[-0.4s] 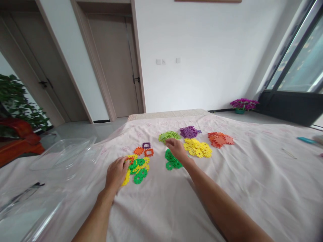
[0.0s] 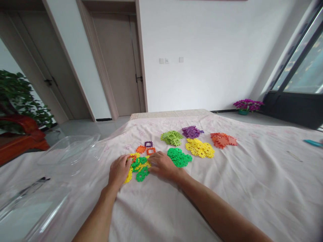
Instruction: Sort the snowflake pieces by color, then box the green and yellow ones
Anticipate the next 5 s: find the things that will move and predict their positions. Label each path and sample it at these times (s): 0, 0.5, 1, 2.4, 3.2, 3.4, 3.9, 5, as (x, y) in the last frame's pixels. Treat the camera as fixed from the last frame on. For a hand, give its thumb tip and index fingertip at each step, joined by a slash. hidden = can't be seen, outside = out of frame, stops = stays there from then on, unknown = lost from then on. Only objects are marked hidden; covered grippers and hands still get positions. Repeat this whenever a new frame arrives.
yellow snowflake piece: (148, 165) (150, 163) (165, 148) hidden hidden hidden hidden hidden
green snowflake piece: (145, 171) (145, 171) (145, 171) (145, 169) (153, 155) (164, 151) hidden hidden
right hand: (148, 171)/(146, 164) (149, 172)/(150, 163) (168, 146)/(166, 147) (147, 172)/(149, 168) (159, 157)/(158, 157) (169, 151)/(168, 152) (184, 151)/(182, 151) (146, 173)/(144, 171)

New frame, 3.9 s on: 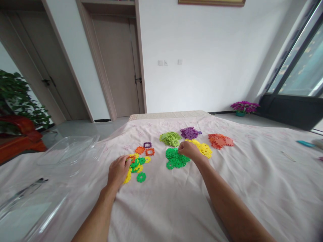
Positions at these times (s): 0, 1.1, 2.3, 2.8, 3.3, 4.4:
orange square frame piece: (150, 152) (150, 152) (150, 152) (150, 159) (164, 143) hidden
right hand: (182, 152)/(180, 152) (145, 174)/(143, 171) (157, 159)/(153, 154) (154, 159)/(155, 160) (169, 139)/(168, 145) (221, 143)/(225, 141)

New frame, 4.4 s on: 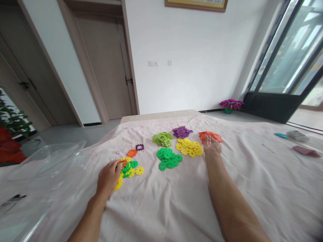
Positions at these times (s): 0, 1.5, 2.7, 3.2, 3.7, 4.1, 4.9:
yellow snowflake piece: (140, 171) (148, 155) hidden hidden hidden hidden hidden
green snowflake piece: (134, 164) (134, 164) (134, 164) (134, 167) (145, 159) hidden hidden
orange square frame piece: (123, 163) (123, 163) (123, 163) (123, 163) (123, 163) (135, 166) (133, 166)
left hand: (120, 164)/(121, 161) (120, 164)/(122, 161) (118, 164)/(121, 160) (118, 164)/(121, 160) (120, 165)/(122, 160) (133, 165)/(132, 154) (116, 166)/(117, 162)
right hand: (210, 140)/(214, 138) (153, 150)/(151, 151) (138, 176)/(133, 165) (136, 174)/(132, 164) (147, 158)/(143, 158) (165, 148)/(163, 149) (138, 177)/(131, 176)

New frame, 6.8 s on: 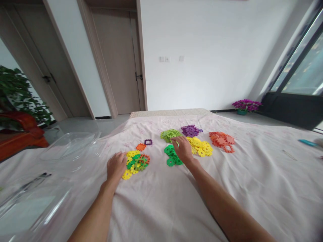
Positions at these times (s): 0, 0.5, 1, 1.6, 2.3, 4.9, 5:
yellow snowflake piece: (134, 170) (136, 171) (138, 173) (142, 178) (160, 150) hidden hidden
right hand: (173, 140)/(170, 141) (133, 192)/(128, 173) (138, 181)/(136, 175) (141, 183)/(140, 179) (161, 147)/(158, 147) (188, 133)/(187, 136) (191, 133)/(190, 136)

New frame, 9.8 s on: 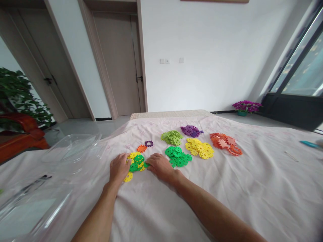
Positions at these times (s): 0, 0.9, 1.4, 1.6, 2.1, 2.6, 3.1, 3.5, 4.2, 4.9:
green snowflake piece: (146, 165) (175, 147) hidden hidden hidden hidden hidden hidden hidden hidden
yellow snowflake piece: (128, 177) (128, 177) (128, 177) (128, 177) (138, 181) (156, 157) (176, 147) (189, 140) hidden hidden
green snowflake piece: (139, 159) (139, 159) (139, 159) (139, 159) (139, 159) (146, 159) (148, 160) (148, 160) (148, 160) (158, 153)
left hand: (129, 159)/(130, 155) (125, 159)/(129, 155) (122, 159)/(127, 154) (122, 159)/(127, 154) (127, 157)/(129, 153) (142, 157)/(142, 150) (147, 168)/(145, 152) (136, 156)/(136, 148) (128, 160)/(128, 155) (129, 160)/(128, 155)
right hand: (147, 169)/(146, 165) (171, 145)/(169, 145) (137, 187)/(132, 175) (133, 191)/(128, 176) (135, 191)/(137, 181) (157, 154)/(155, 154) (200, 138)/(198, 136) (189, 139)/(186, 137) (150, 168)/(150, 158) (160, 154)/(162, 157)

